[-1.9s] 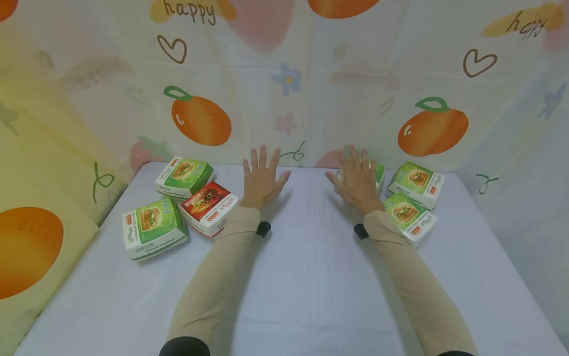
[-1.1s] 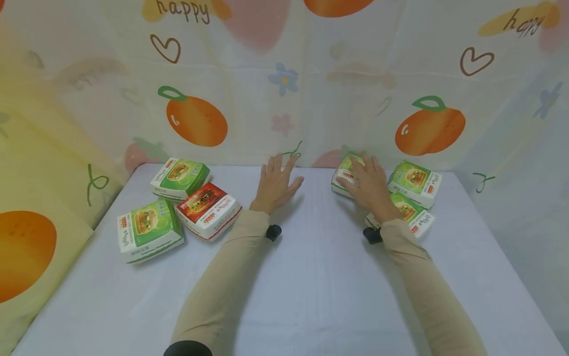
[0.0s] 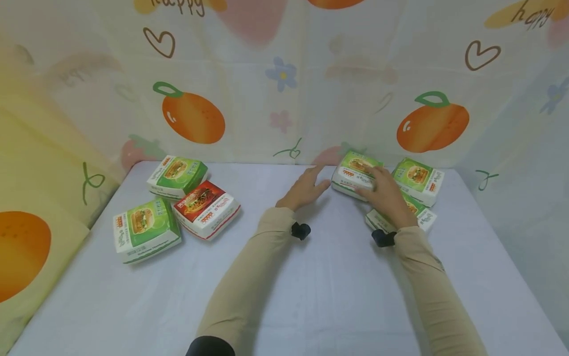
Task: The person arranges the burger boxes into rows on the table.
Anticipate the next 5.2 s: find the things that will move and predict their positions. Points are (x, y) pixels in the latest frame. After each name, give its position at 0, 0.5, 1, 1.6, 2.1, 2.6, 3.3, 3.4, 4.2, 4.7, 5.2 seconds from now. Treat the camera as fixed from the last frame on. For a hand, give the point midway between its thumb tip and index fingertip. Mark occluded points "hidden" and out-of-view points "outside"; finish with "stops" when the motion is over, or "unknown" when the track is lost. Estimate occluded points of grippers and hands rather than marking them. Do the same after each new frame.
green and white burger box: (357, 175) (353, 176) (345, 174) (341, 175) stops
green and white burger box: (405, 217) (405, 217) (405, 217) (405, 217) (405, 217) (405, 217) (405, 217) (405, 217) (405, 217) (405, 217) (391, 223)
left hand: (321, 172) (328, 176) (323, 177) (319, 181) (318, 182) (316, 184) (321, 190) (324, 192) (353, 213) (362, 225) (360, 221)
right hand: (355, 178) (355, 182) (352, 180) (348, 179) (347, 181) (348, 183) (360, 189) (363, 191) (405, 195) (413, 208) (399, 215)

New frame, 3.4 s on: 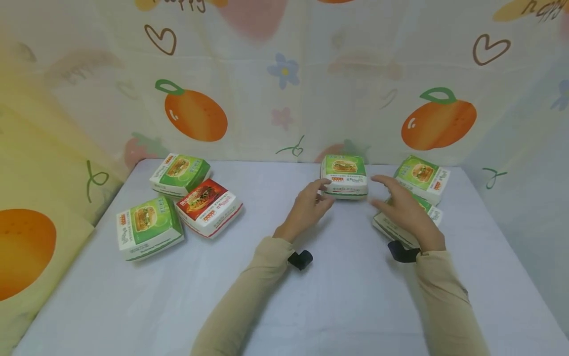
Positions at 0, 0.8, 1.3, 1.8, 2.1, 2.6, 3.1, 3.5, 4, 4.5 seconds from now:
green and white burger box: (407, 218) (407, 218) (407, 218) (395, 222) (391, 222) (380, 224) (370, 225) (359, 227) (349, 227) (334, 224)
left hand: (327, 191) (356, 212) (365, 223) (364, 219) (361, 219) (352, 220) (343, 220) (332, 220) (321, 219) (306, 216)
right hand: (366, 189) (410, 194) (418, 207) (403, 214) (398, 215) (387, 217) (377, 218) (369, 221) (360, 225) (345, 223)

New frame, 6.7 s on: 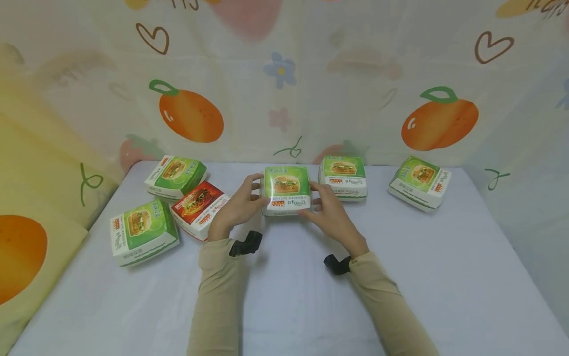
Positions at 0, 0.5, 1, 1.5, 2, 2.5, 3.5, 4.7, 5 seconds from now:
green and white burger box: (287, 190) (284, 188) (283, 185) (284, 182) (288, 178) stops
left hand: (261, 186) (260, 185) (259, 186) (261, 183) (265, 180) (265, 178) (264, 177) (279, 172) (296, 177)
right hand: (298, 197) (297, 198) (297, 198) (296, 199) (298, 197) (298, 197) (300, 196) (319, 187) (330, 181)

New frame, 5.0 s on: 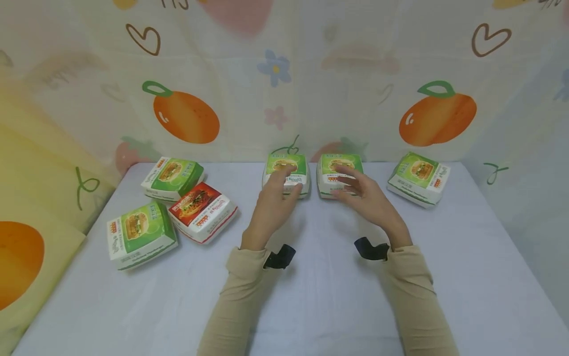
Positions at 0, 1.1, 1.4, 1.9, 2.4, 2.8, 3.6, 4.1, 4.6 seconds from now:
green and white burger box: (419, 178) (419, 178) (419, 178) (418, 178) (421, 180) (419, 183) (411, 193) (413, 197) (409, 203)
left hand: (293, 176) (360, 206) (370, 210) (381, 209) (392, 200) (388, 198) (387, 200) (387, 202) (382, 207)
right hand: (328, 179) (383, 172) (394, 169) (410, 167) (420, 167) (421, 171) (421, 183) (425, 186) (423, 192)

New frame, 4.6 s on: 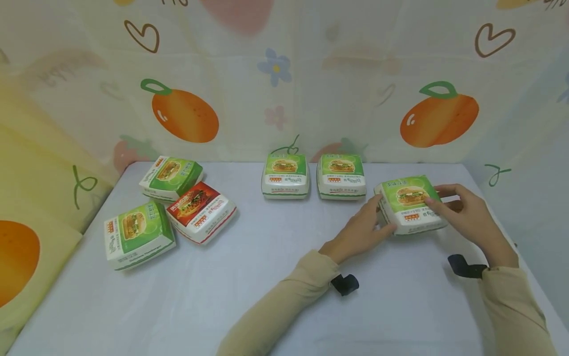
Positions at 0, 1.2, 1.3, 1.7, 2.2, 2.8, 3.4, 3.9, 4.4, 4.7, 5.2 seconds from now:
green and white burger box: (410, 205) (393, 221) (390, 223) (377, 225) (363, 228) (354, 230) (350, 227) stops
left hand: (383, 208) (364, 223) (361, 224) (348, 227) (335, 226) (327, 225) (323, 220) (323, 221) (322, 221) (320, 218) (305, 213)
right hand: (424, 194) (407, 215) (404, 215) (390, 218) (377, 223) (368, 226) (367, 225) (366, 225) (368, 224) (372, 222) (369, 218)

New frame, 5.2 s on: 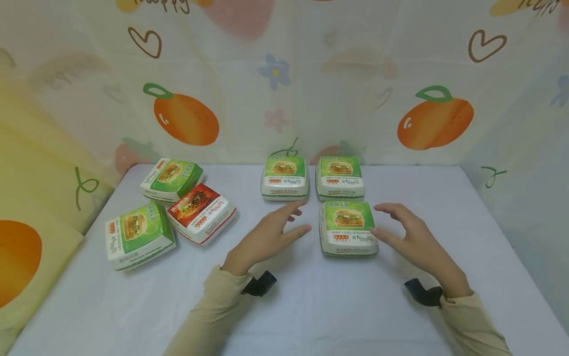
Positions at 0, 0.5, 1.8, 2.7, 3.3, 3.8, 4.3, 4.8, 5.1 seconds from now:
red and white burger box: (202, 213) (202, 213) (202, 213) (202, 213) (202, 213) (209, 212) (208, 211) (213, 209) (218, 205)
left hand: (304, 214) (278, 212) (224, 203) (198, 209) (198, 215) (200, 215) (197, 216) (198, 215) (201, 211)
right hand: (367, 219) (344, 214) (274, 226) (245, 215) (228, 215) (228, 215) (227, 215) (233, 213) (236, 211)

